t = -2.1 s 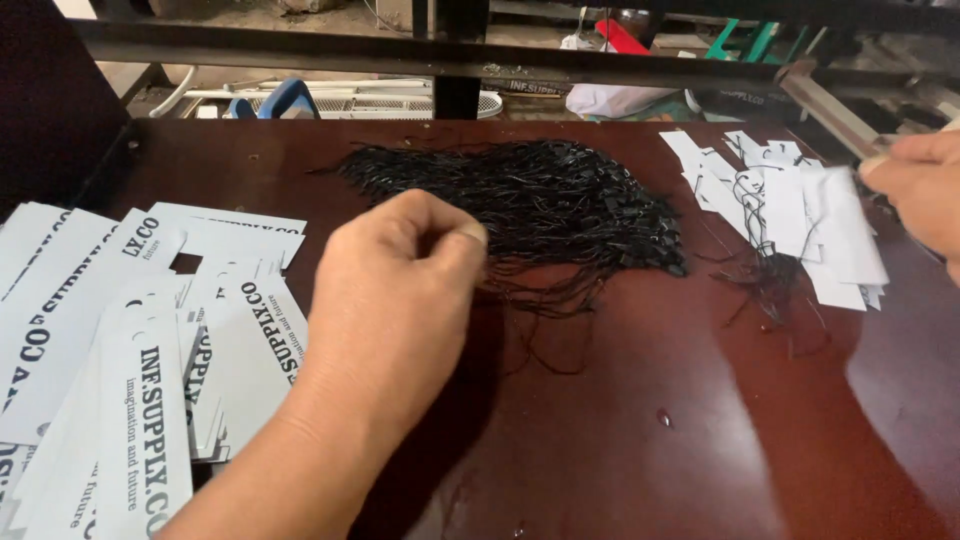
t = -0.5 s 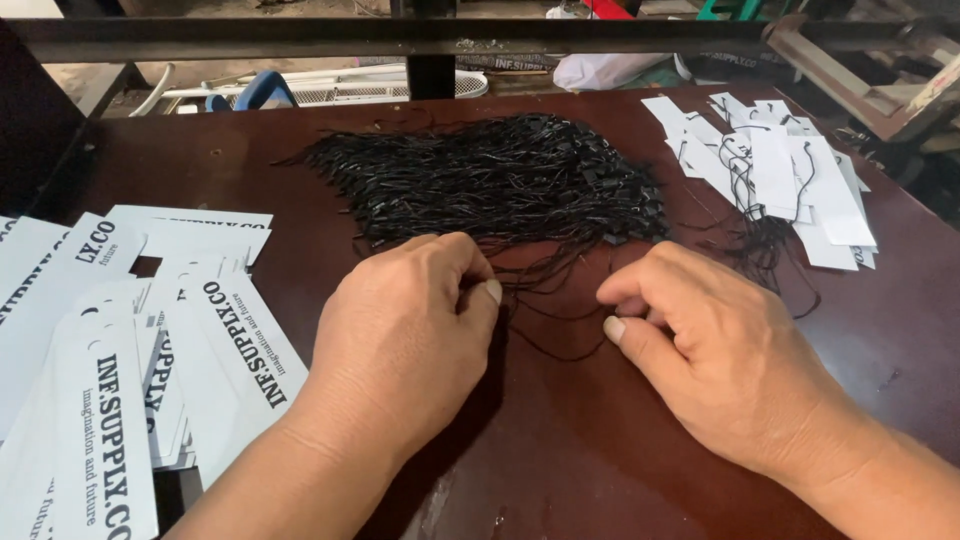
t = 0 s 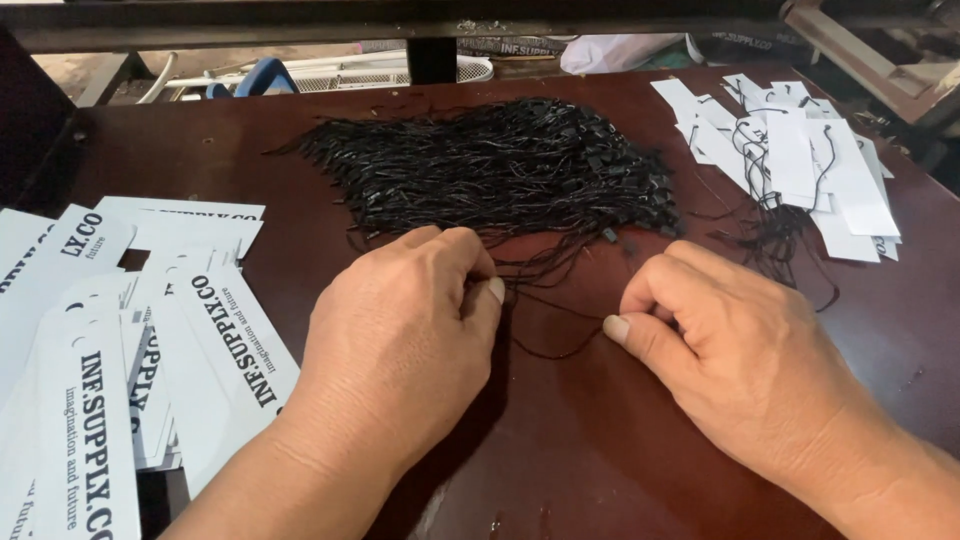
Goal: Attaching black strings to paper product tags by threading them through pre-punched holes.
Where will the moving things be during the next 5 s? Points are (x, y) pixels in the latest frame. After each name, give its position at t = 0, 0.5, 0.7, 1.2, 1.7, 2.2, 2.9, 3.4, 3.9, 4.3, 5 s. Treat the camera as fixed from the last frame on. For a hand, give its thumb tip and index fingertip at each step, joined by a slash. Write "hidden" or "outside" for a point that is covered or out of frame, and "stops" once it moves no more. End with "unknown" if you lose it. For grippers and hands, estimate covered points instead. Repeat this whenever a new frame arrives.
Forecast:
black tag string: (558, 348) (600, 294) (598, 272) (593, 246) (585, 250) (580, 248) (604, 235) (573, 251) (584, 212) (621, 225) (600, 315)
left hand: (484, 287)/(481, 307) (588, 320)/(596, 240) (599, 305)/(613, 253) (501, 246)/(504, 265) (479, 246)/(480, 267) (464, 247)/(463, 269) (455, 249)/(450, 271) (506, 234)/(498, 251) (475, 198)/(474, 231) (418, 181)/(440, 185) (589, 294)/(598, 255)
right hand: (617, 318)/(648, 332) (636, 294)/(636, 294) (641, 266)/(634, 245) (689, 252)/(702, 246) (687, 258)/(665, 238) (690, 261)/(696, 267) (739, 239)/(713, 216) (695, 271)/(698, 189) (672, 245)/(647, 237) (744, 256)/(727, 246) (585, 341)/(587, 334)

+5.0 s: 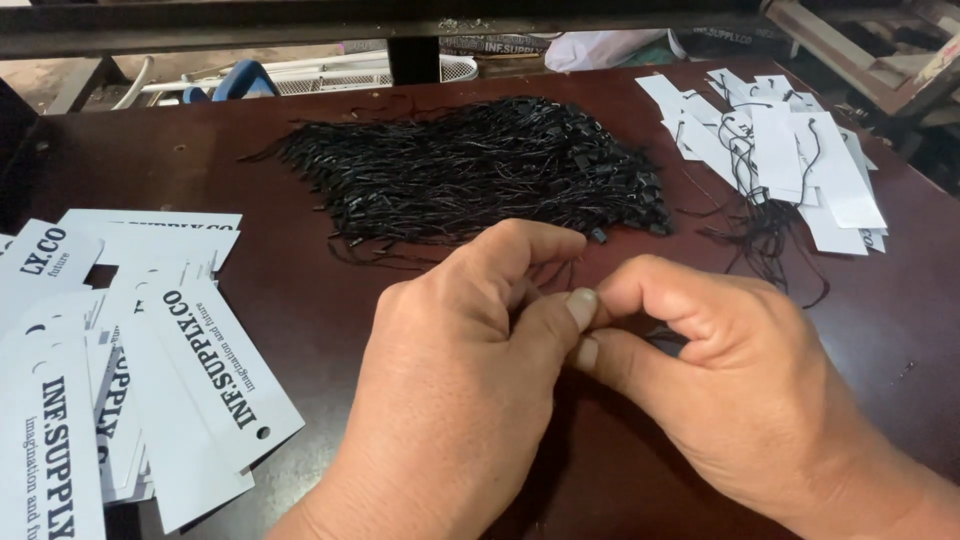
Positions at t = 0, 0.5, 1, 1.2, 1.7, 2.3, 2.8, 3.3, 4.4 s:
white printed paper tag: (216, 372) (216, 372) (216, 372) (209, 362) (255, 336) (599, 296) (624, 274) (634, 273) (644, 390)
black tag string: (588, 327) (575, 328) (576, 342) (577, 345) (576, 347) (636, 279) (633, 278) (645, 276) (651, 295)
left hand: (578, 299)/(585, 257) (524, 269)/(526, 251) (266, 295)/(150, 282) (271, 329)/(138, 322) (207, 235)/(222, 258) (568, 277)/(569, 285) (589, 330)/(616, 327) (615, 312)/(643, 252) (631, 299)/(668, 317)
right hand: (575, 346)/(577, 338) (604, 312)/(609, 328) (616, 304)/(621, 324) (617, 308)/(620, 327) (612, 310)/(614, 330) (633, 296)/(632, 308) (643, 274)/(636, 295) (657, 283)/(656, 298) (658, 297)/(658, 325)

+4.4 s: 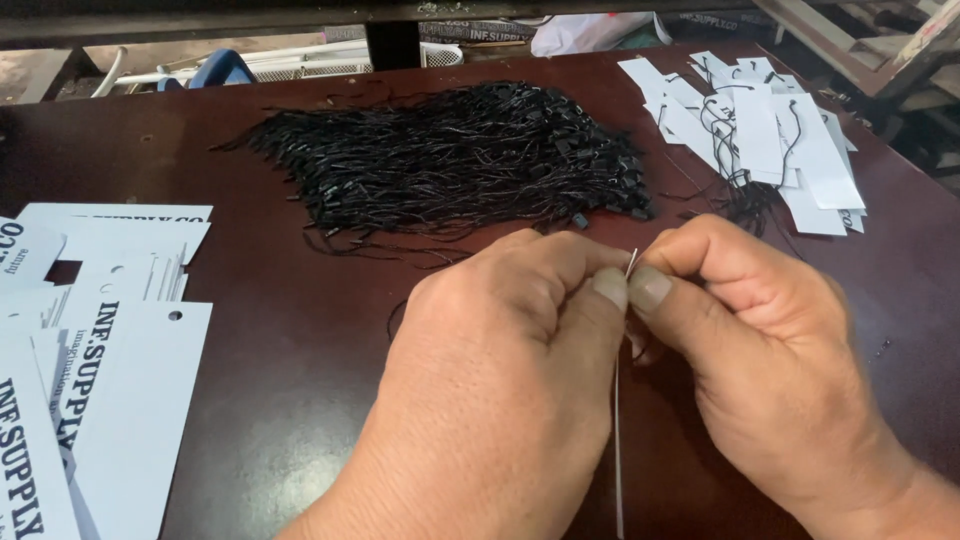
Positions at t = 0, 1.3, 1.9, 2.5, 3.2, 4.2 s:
white printed paper tag: (619, 375) (640, 380) (641, 338) (804, 199) (883, 139) (824, 146)
black tag string: (627, 279) (608, 259) (583, 247) (743, 158) (819, 146) (797, 139)
left hand: (604, 283)/(643, 301) (603, 277)/(584, 304) (560, 250)/(562, 296) (542, 254)/(518, 307) (468, 221)/(495, 236) (479, 265)/(506, 275)
right hand: (635, 281)/(635, 309) (626, 268)/(571, 292) (602, 235)/(601, 268) (809, 169)/(817, 151) (898, 149)/(900, 99) (647, 283)/(630, 254)

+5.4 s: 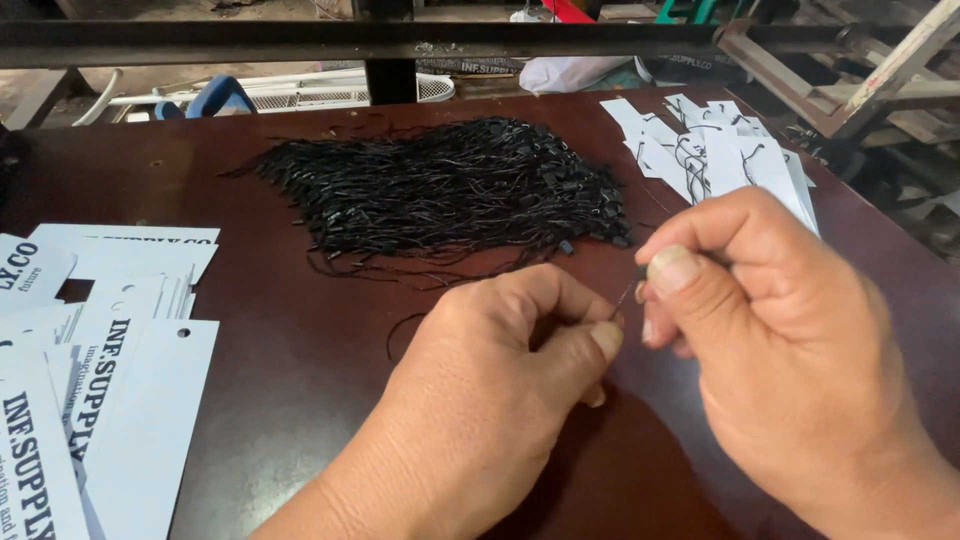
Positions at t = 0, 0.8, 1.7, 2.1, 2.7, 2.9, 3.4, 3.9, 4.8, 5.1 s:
white printed paper tag: (30, 453) (30, 453) (30, 453) (30, 453) (30, 453) (30, 453) (30, 453) outside hidden hidden
black tag string: (626, 295) (590, 289) (574, 323) (553, 364) (564, 363) (569, 363) (568, 368) (570, 372) (570, 370) (576, 362)
left hand: (608, 333)/(616, 355) (414, 268)/(425, 283) (560, 337)/(582, 331) (536, 372)/(548, 205) (516, 294)/(535, 217) (420, 257)/(431, 244) (119, 370)/outside (79, 403)/outside outside (240, 390)/(284, 335)
right hand: (659, 251)/(648, 270) (759, 290)/(734, 307) (596, 348)/(579, 295) (568, 369)/(541, 366) (572, 354)/(577, 373) (581, 344)/(583, 367) (579, 352)/(585, 378) (582, 357)/(585, 382) (586, 364)/(588, 380) (595, 352)/(591, 363)

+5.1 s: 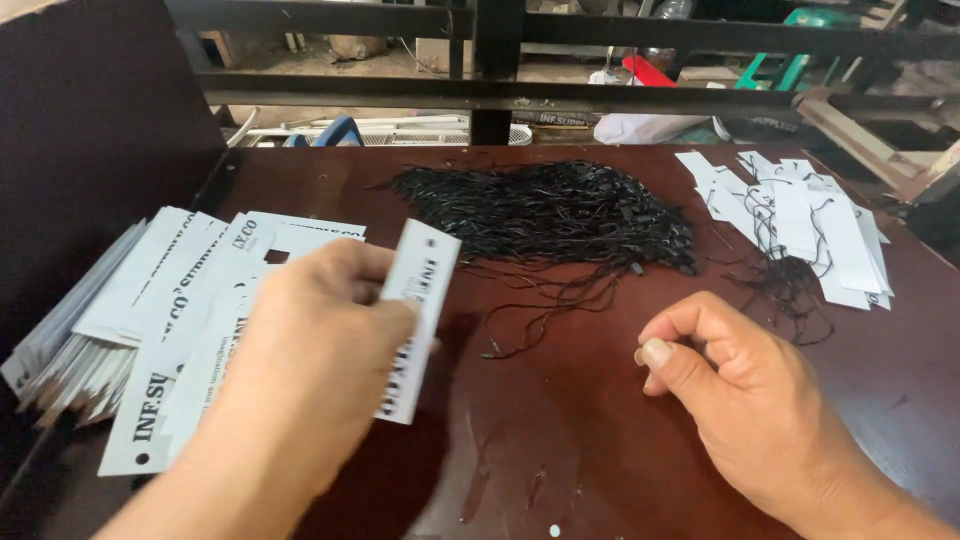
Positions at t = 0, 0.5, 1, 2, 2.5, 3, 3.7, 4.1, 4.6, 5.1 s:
white printed paper tag: (411, 320) (674, 296) (685, 306) (756, 405) (738, 389) (715, 378) (717, 378) (706, 369) (706, 356) (707, 349)
black tag string: (639, 354) (700, 298) (707, 294) (691, 303) (683, 305) (679, 303) (675, 301) (668, 291) (663, 270) (667, 260)
left hand: (403, 322)/(430, 292) (666, 328)/(692, 306) (665, 337)/(693, 264) (675, 313)/(674, 327) (666, 308)/(657, 313) (681, 319)/(657, 306) (660, 301)/(644, 315) (638, 293)/(631, 301) (601, 271)/(604, 280) (593, 260)/(592, 272)
right hand: (657, 351)/(651, 361) (706, 293)/(705, 307) (720, 294)/(713, 311) (710, 310)/(693, 314) (704, 328)/(666, 321) (701, 329)/(676, 315) (696, 324)/(675, 302) (694, 316)/(678, 314) (719, 317)/(735, 269) (715, 311)/(710, 302)

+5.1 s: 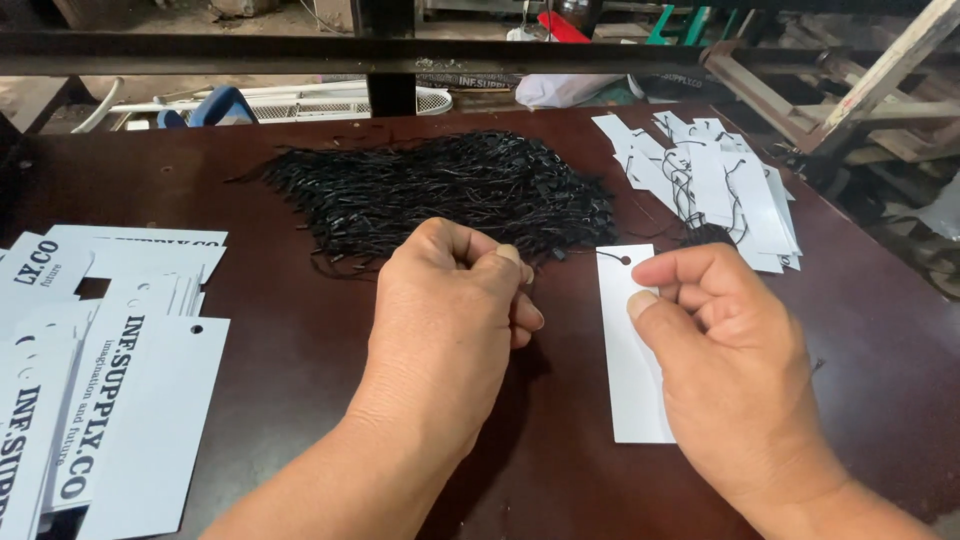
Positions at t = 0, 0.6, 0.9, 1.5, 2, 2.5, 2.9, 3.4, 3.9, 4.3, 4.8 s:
white printed paper tag: (636, 345) (637, 372) (683, 326) (768, 251) (807, 200) (762, 214) stops
black tag string: (588, 251) (581, 307) (607, 265) (729, 224) (766, 193) (740, 204) (733, 197) stops
black tag string: hidden hidden hidden (530, 282) (530, 282) (530, 282) (530, 282) (530, 282) (530, 282) (558, 264) (616, 263)
left hand: (506, 258)/(505, 275) (639, 315)/(616, 276) (559, 281)/(566, 316) (611, 355)/(624, 351) (546, 288)/(566, 306) (484, 225)/(502, 242) (387, 192)/(415, 213) (486, 311)/(496, 329) (522, 340)/(511, 354) (523, 339)/(523, 346) (554, 276)/(578, 194)
right hand: (642, 300)/(636, 289) (634, 321)/(634, 293) (692, 284)/(680, 272) (765, 263)/(790, 191) (812, 191)/(846, 165) (763, 232)/(761, 200) (627, 318)/(607, 298) (619, 305)/(620, 257) (595, 295)/(577, 261) (603, 264)/(609, 289) (610, 267)/(605, 255)

